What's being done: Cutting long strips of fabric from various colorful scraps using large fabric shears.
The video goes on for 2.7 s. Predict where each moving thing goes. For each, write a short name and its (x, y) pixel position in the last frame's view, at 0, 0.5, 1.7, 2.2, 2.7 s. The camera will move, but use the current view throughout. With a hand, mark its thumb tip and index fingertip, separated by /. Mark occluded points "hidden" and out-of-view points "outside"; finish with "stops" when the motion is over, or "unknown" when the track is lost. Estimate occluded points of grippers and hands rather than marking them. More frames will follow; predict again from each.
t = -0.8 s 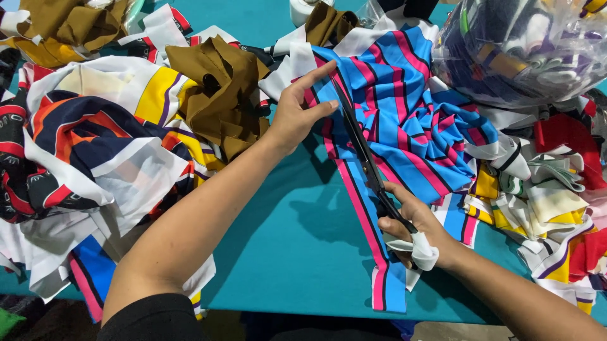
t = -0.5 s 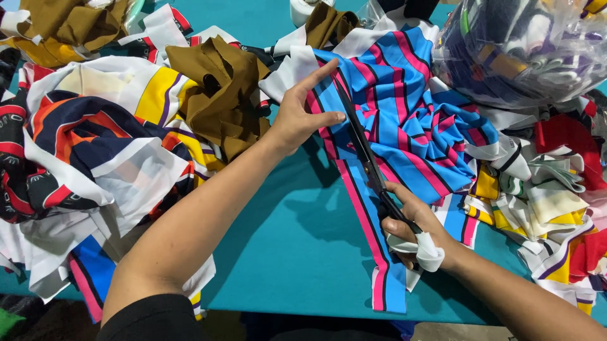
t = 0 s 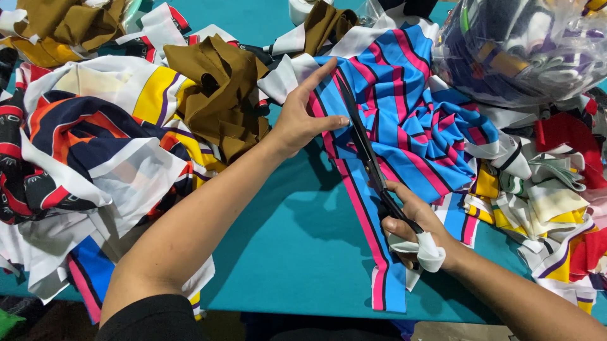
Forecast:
left hand: (347, 120)/(334, 62) (340, 103)/(337, 64) (342, 106)/(339, 64) (347, 117)/(337, 61) (346, 119)/(334, 60)

